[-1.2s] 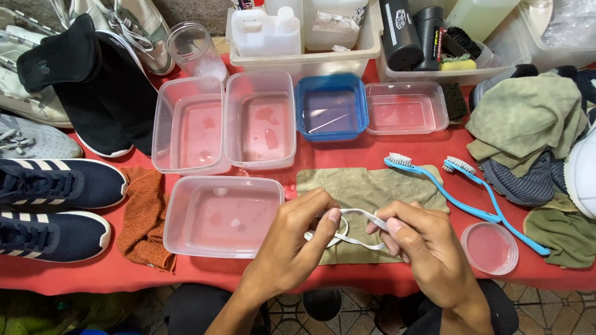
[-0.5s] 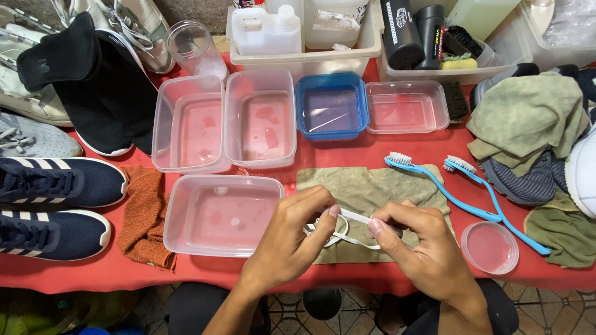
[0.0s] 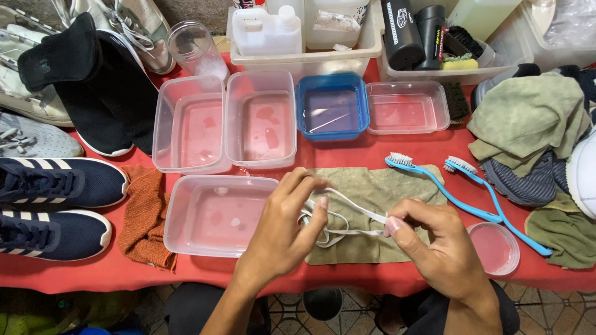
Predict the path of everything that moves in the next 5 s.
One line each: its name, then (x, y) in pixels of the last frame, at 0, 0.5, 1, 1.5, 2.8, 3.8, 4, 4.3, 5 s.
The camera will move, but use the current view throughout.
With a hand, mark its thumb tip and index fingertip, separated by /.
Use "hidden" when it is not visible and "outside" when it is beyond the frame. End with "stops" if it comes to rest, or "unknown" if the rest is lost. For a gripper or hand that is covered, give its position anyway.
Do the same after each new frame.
white flat shoelace: (357, 209) (362, 225) (356, 216) (356, 214) (354, 189) (357, 189) (356, 194) (351, 211) (354, 215)
left hand: (325, 199)/(332, 191) (354, 218)/(351, 230) (335, 203)/(335, 215) (337, 206)/(336, 215) (320, 184)/(326, 159) (332, 187)/(337, 193) (336, 192)/(341, 197) (351, 201)/(351, 206) (348, 215)/(345, 226)
right hand: (389, 221)/(392, 238) (372, 228)/(371, 240) (383, 225)/(382, 237) (387, 219)/(377, 230) (399, 188)/(402, 195) (409, 182)/(408, 199) (402, 190)/(393, 188) (359, 211)/(351, 204) (354, 222)/(358, 232)

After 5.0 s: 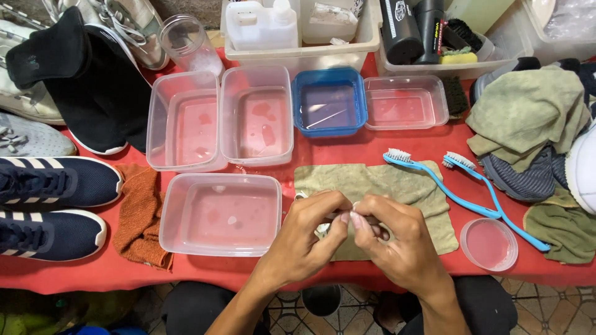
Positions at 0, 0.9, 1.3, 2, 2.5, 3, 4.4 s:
white flat shoelace: (352, 214) (355, 211) (357, 212) (358, 211) (359, 210) (355, 220) (346, 193)
left hand: (346, 215)/(343, 226) (354, 234)/(354, 243) (351, 235)/(354, 241) (351, 232)/(355, 237) (354, 234)/(354, 240) (348, 223)/(346, 230) (305, 176)/(299, 192)
right hand: (353, 222)/(356, 231) (362, 233)/(361, 233) (361, 235)/(363, 244) (358, 236)/(359, 240) (364, 224)/(363, 230) (365, 226)/(365, 226) (398, 203)/(395, 209)

